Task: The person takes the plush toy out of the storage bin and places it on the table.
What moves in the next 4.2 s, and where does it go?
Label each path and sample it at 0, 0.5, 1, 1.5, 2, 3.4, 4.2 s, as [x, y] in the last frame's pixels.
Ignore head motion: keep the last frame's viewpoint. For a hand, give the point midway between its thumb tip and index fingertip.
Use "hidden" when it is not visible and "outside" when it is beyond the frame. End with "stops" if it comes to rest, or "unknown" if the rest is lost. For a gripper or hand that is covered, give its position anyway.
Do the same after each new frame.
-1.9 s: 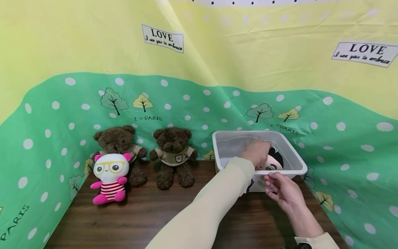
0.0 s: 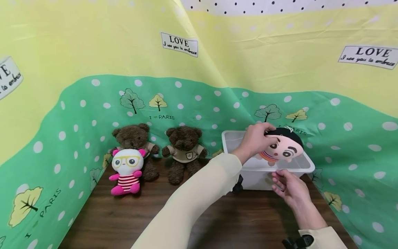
black-haired cartoon boy plush doll: [281, 148] [276, 147] [250, 147] [214, 151] [190, 162] [186, 172] hidden
left hand: [284, 134] [275, 132] [245, 130] [208, 135] [187, 148] [182, 155] unknown

